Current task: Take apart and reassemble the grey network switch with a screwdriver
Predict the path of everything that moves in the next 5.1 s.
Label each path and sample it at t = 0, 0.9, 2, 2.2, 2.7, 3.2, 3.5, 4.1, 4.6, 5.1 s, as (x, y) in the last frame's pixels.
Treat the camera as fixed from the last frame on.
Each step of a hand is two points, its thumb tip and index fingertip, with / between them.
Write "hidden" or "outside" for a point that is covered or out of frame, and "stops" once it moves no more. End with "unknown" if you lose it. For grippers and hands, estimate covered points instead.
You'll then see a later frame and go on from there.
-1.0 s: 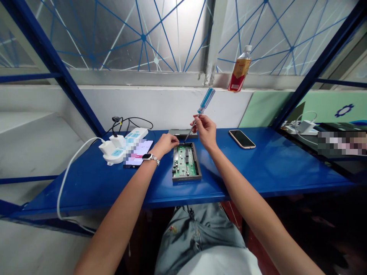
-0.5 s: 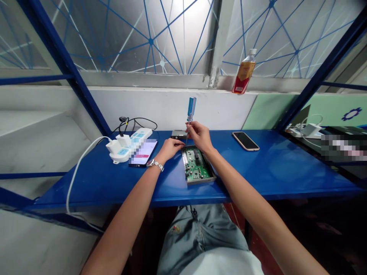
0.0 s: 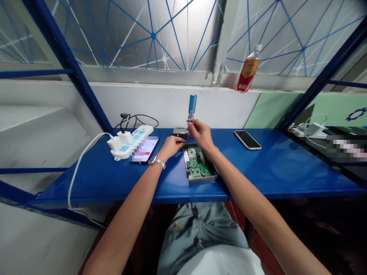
left hand: (185, 144)/(188, 144) (193, 138)/(189, 139) (190, 138)/(191, 138) stops
right hand: (188, 124)/(186, 123) (185, 124)/(191, 128) (187, 125)/(184, 125) (187, 125)/(187, 127) (187, 124)/(187, 122) (186, 125)/(186, 128) (185, 120)/(183, 121) (182, 117)/(186, 121) (185, 119)/(189, 123) (186, 119)/(190, 123)

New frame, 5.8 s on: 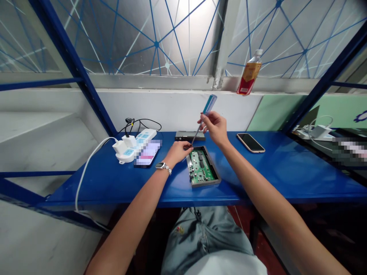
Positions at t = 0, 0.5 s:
blue-handled screwdriver: (203, 117) (226, 154)
left hand: (193, 149)/(193, 149) (213, 170)/(213, 157)
right hand: (202, 115)/(202, 117) (219, 148)/(219, 145)

